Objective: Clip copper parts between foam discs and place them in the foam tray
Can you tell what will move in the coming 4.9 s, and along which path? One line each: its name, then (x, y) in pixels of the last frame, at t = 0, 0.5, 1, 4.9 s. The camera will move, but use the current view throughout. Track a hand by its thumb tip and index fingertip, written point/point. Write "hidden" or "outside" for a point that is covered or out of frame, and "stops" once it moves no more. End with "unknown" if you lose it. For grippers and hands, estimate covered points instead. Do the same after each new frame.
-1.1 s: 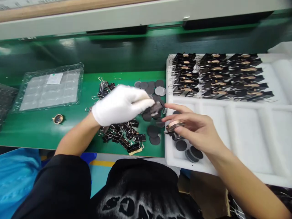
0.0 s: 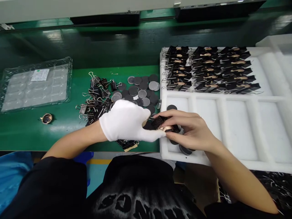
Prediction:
copper ring part: (167, 128) (178, 116) (178, 121) hidden
copper ring part: (47, 119) (47, 119) (47, 119) (34, 125)
black binder clip: (176, 129) (190, 120) (190, 124) hidden
black binder clip: (156, 123) (164, 117) (166, 125) hidden
left hand: (163, 134)/(135, 125) (160, 125)/(142, 124) (163, 133)/(146, 132) (60, 119)/(50, 114)
right hand: (162, 133)/(160, 132) (171, 123)/(172, 120) (172, 132)/(172, 129) unknown

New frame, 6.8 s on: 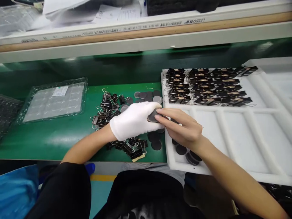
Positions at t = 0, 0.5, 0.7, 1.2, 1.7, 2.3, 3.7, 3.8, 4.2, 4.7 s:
copper ring part: (153, 117) (159, 121) (166, 119) (172, 117) (173, 123) (173, 125) (173, 112) (167, 117) (170, 124) (171, 130)
dark foam disc: (153, 116) (158, 121) (167, 119) (173, 117) (173, 125) (174, 128) (174, 113) (168, 118) (172, 125) (173, 131)
black binder clip: hidden hidden hidden (145, 116) (168, 113) (166, 117) (177, 123) (171, 127) (172, 133) (179, 129)
black binder clip: hidden hidden hidden hidden hidden hidden hidden hidden (161, 118) (161, 125)
left hand: (160, 121)/(161, 110) (160, 127)/(159, 106) (140, 125)/(135, 117) (140, 121)/(135, 122) (165, 118)/(144, 123) (164, 125)/(144, 125) (124, 97)/(118, 101) (122, 95)/(117, 99) (156, 111)/(145, 122) (166, 136)/(138, 132)
right hand: (165, 121)/(155, 121) (157, 125)/(157, 118) (166, 119)/(165, 118) (171, 115)/(168, 114) (174, 125)/(171, 121) (174, 125)/(173, 121) (174, 112)/(171, 111) (167, 117)/(165, 115) (171, 125)/(168, 122) (170, 135)/(166, 130)

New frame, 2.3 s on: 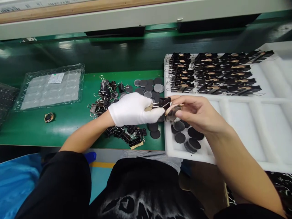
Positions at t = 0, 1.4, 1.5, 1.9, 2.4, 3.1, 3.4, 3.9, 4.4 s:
copper ring part: (173, 111) (174, 99) (167, 104) (170, 110) (170, 117) (173, 114) (184, 111) (186, 113) (182, 105)
dark foam disc: (174, 114) (175, 100) (168, 104) (172, 111) (172, 118) (174, 115) (186, 111) (188, 114) hidden
black binder clip: (165, 103) (177, 109) (170, 114) (171, 119) (178, 115) (190, 109) (195, 106) (199, 108) hidden
black binder clip: hidden hidden hidden (161, 104) (160, 111) (163, 107) (170, 109) (176, 116) (170, 107)
left hand: (163, 111)/(141, 112) (122, 84)/(116, 89) (120, 82)/(115, 87) (155, 96)/(143, 109) (165, 122)/(135, 119) (164, 116)/(140, 118) (167, 115)/(145, 119) (171, 122)/(151, 126) (166, 98)/(159, 120)
right hand: (173, 111)/(172, 107) (174, 98)/(172, 98) (167, 103)/(164, 102) (171, 110)/(168, 108) (169, 121)/(165, 116) (174, 115)/(172, 110) (184, 112)/(183, 106) (181, 116)/(184, 109) (177, 113)/(179, 109)

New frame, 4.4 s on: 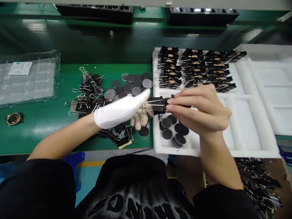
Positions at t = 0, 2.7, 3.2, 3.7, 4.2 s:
copper ring part: (170, 103) hidden hidden hidden (244, 61)
copper ring part: (14, 119) (14, 119) (5, 125) (49, 115) (138, 106)
dark foam disc: hidden (181, 132) (181, 132) (181, 132) (178, 116)
left hand: (154, 96)/(147, 119) (76, 140)/(60, 127) (14, 121)/(6, 117) (67, 113)/(56, 107) (145, 120)/(136, 101)

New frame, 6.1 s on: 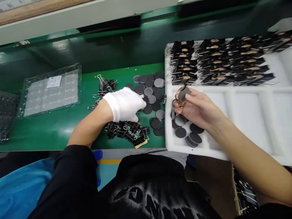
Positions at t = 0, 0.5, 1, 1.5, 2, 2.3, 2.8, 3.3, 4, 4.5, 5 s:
copper ring part: (182, 94) (189, 93) (189, 95) (187, 97) (188, 98) (184, 111) (187, 116) (195, 112) (199, 97) (216, 90) (234, 75)
dark foam disc: (184, 94) (186, 93) (185, 95) (185, 97) (185, 98) (179, 114) hidden hidden (190, 99) hidden hidden
black binder clip: hidden hidden hidden hidden (139, 90) (169, 95) (171, 107) (175, 102) (171, 89) (206, 76) (228, 62)
left hand: (135, 117)/(136, 111) (136, 112)/(136, 107) (138, 96)/(136, 97) (141, 103)/(134, 97) (141, 81)/(141, 81) (161, 87)/(167, 85) (170, 122)/(145, 113) (171, 119)/(148, 107) (163, 100)/(149, 100) (207, 21)/(199, 63) outside/(246, 34)
right hand: (182, 97)/(179, 96) (185, 95)/(182, 94) (185, 97)/(181, 95) (185, 98)/(181, 97) (186, 100)/(181, 98) (181, 114)/(173, 110) (177, 120)/(173, 117) (181, 114)/(176, 111) (191, 101)/(184, 97) (188, 96)/(189, 84) (209, 80)/(207, 69)

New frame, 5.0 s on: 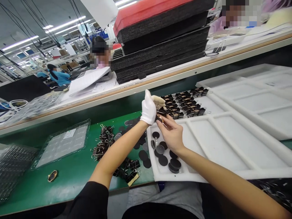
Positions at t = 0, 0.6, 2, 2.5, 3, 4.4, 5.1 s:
copper ring part: (160, 119) (163, 119) (168, 110) (167, 110) (161, 117) (156, 125) (143, 148)
dark foam disc: hidden hidden (168, 111) (167, 110) hidden (158, 128) (145, 148)
black binder clip: (162, 112) hidden (163, 107) (163, 108) (156, 113) (153, 132) hidden
right hand: (157, 121)/(156, 115) (159, 120)/(159, 116) (166, 114)/(168, 108) (164, 113)/(165, 107) (163, 119)/(160, 116) (157, 127)/(155, 123) (145, 148)/(142, 145)

